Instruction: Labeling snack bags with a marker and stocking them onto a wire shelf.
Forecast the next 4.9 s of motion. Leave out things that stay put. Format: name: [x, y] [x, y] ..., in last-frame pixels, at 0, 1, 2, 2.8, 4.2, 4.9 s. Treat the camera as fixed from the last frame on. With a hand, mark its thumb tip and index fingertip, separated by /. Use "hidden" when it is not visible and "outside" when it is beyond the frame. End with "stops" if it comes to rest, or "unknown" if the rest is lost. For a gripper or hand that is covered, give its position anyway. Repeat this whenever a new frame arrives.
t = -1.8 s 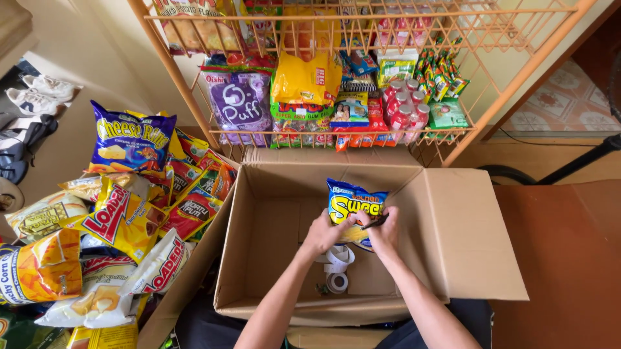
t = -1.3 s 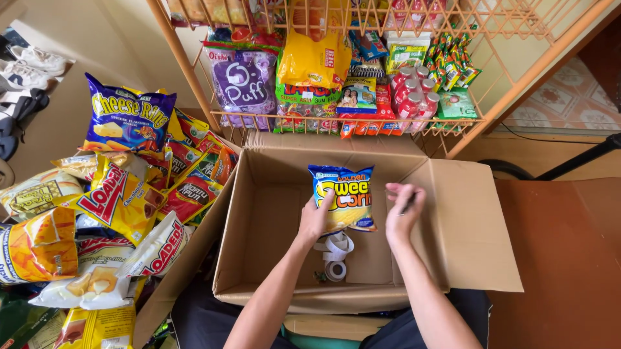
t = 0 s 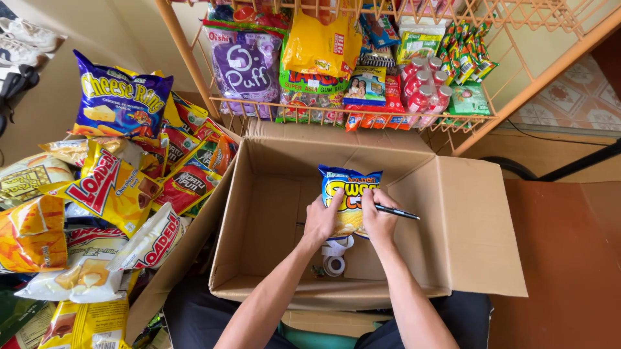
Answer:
blue and yellow Sweet Corn snack bag: [349, 199] [348, 199] outside outside outside outside
black marker pen: [394, 211] [411, 210] outside outside outside outside
left hand: [341, 189]/[336, 199] [339, 190]/[331, 193] outside outside outside outside
right hand: [367, 190]/[374, 208] [391, 185]/[391, 186] outside outside outside outside

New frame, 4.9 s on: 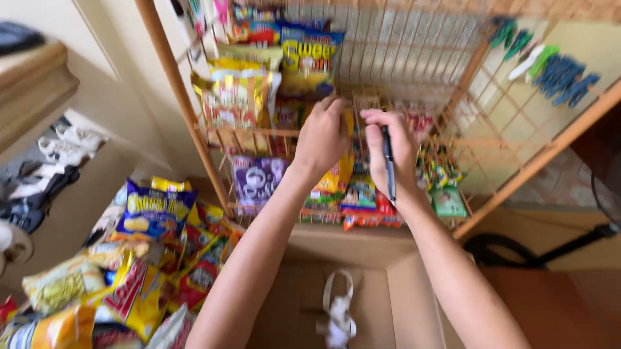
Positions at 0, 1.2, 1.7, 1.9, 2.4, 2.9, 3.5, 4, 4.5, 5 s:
black marker pen: [389, 163] outside outside outside outside [356, 345] [372, 332] outside [362, 333] [356, 346]
white label roll with loose strip: [339, 318] outside outside outside outside outside outside outside stops
left hand: [343, 117]/[348, 102] [323, 343]/[328, 336] [314, 348]/[321, 344] [316, 348]/[325, 340] [325, 315]/[333, 320] [316, 301]/[330, 301] [339, 330]/[341, 306] [312, 299]/[310, 293] [306, 297]/[306, 296] [306, 296]/[312, 297]
right hand: [366, 125]/[368, 121] [352, 347]/[339, 327] outside/[351, 348] outside outside [350, 338]/[357, 333] [355, 335]/[363, 330] outside/[352, 339] [351, 334]/[365, 323] [342, 342]/[356, 340]

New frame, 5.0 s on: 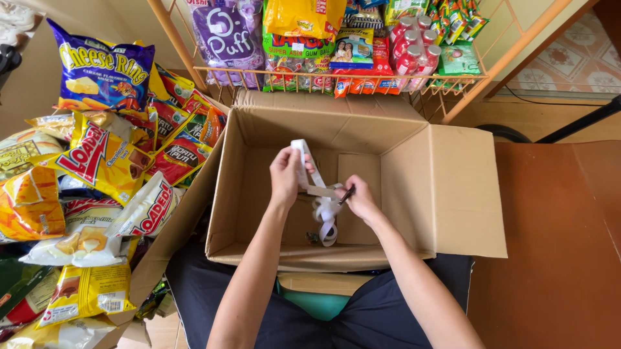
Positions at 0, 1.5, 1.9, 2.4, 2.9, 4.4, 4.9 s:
black marker pen: [346, 195] [355, 187] [356, 185] [348, 178] [241, 148] [360, 191] [356, 213]
white label roll with loose strip: [325, 209] [327, 212] [327, 212] [320, 218] [325, 235] stops
yellow Loaded snack bag: [100, 159] [100, 159] [100, 159] [100, 159] [100, 159] [320, 175] [331, 192]
left hand: [296, 150]/[302, 151] [341, 181]/[343, 177] [338, 184]/[335, 176] [308, 175]/[309, 167] [140, 154]/[131, 142] [321, 194]/[290, 154] [336, 210]/[301, 177]
right hand: [333, 193]/[346, 191] [344, 176]/[357, 176] [347, 175]/[360, 177] [335, 168]/[349, 168] [220, 140]/[239, 132] [342, 177]/[359, 177] [345, 197]/[361, 201]

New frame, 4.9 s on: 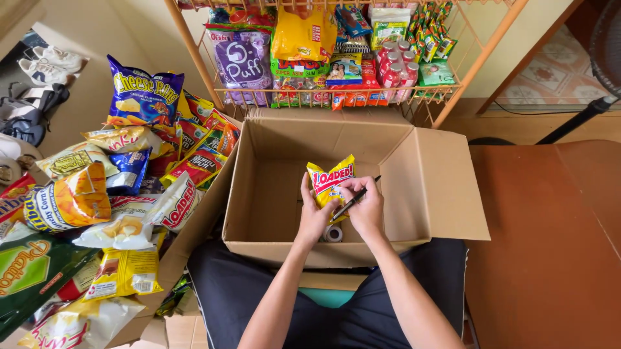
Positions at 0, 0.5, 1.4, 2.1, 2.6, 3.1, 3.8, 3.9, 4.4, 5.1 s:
black marker pen: [353, 201] [362, 195] [363, 203] [369, 201] [365, 206] [364, 205] [370, 205] [372, 204] [369, 210] [364, 210]
yellow Loaded snack bag: [332, 187] [339, 192] [339, 199] [330, 195] stops
left hand: [336, 201]/[305, 173] [336, 195]/[318, 178] [333, 194]/[330, 195] [312, 186]/[322, 193] [320, 187]/[316, 200] stops
right hand: [343, 187]/[357, 189] [347, 192]/[370, 187] [349, 196]/[364, 196] [353, 184]/[346, 184] [342, 184]/[343, 195] [339, 185]/[351, 204] [340, 185]/[349, 201] [343, 182]/[348, 198] [341, 185]/[349, 207] [338, 186]/[347, 205]

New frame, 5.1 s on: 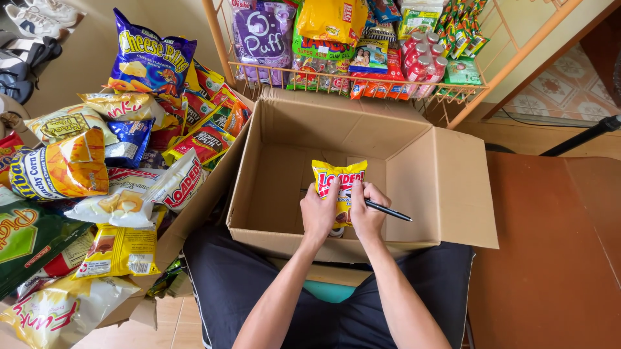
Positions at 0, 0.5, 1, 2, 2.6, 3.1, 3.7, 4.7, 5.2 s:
black marker pen: [382, 208] [380, 210] [403, 198] outside outside outside [422, 4] [353, 211] [366, 200]
yellow Loaded snack bag: [339, 191] [338, 192] [333, 177] outside outside outside outside hidden hidden
left hand: [336, 180]/[329, 192] [335, 181]/[330, 193] [327, 165]/[322, 176] outside outside outside outside [323, 231]/[334, 230] [342, 197]/[344, 184]
right hand: [357, 181]/[365, 202] [358, 182]/[365, 204] [380, 168]/[374, 171] outside outside outside outside [352, 205]/[352, 205] [357, 191]/[360, 187]

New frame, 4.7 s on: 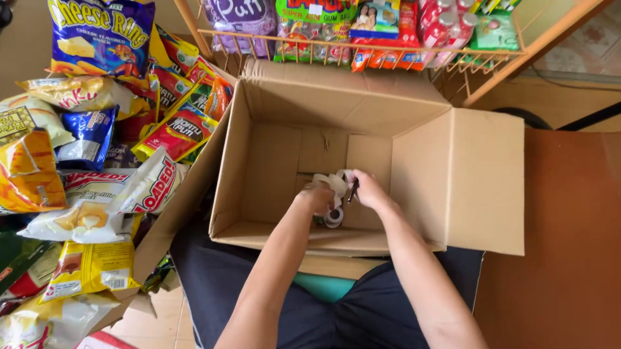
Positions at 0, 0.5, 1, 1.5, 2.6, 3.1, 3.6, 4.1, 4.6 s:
black marker pen: [353, 190] [367, 181] [374, 187] [363, 199] [363, 198] [362, 188] [304, 161] [184, 157] [196, 133]
white Loaded snack bag: [150, 185] [150, 185] [150, 185] [150, 185] [150, 185] [150, 185] [150, 185] [150, 185] [142, 149]
left hand: [321, 210]/[333, 209] [340, 178]/[343, 163] [355, 182]/[351, 174] [353, 182]/[353, 174] [350, 180]/[353, 167] [316, 165]/[303, 127] [173, 152]/[120, 97] [115, 187]/[34, 147] [92, 176]/[17, 146]
right hand: [352, 184]/[352, 183] [357, 171]/[361, 167] [364, 172]/[374, 166] [355, 179]/[364, 175] [361, 176]/[365, 173] [357, 167]/[362, 165] [280, 141]/[287, 135] [168, 160]/[167, 136] [161, 143]/[179, 119]

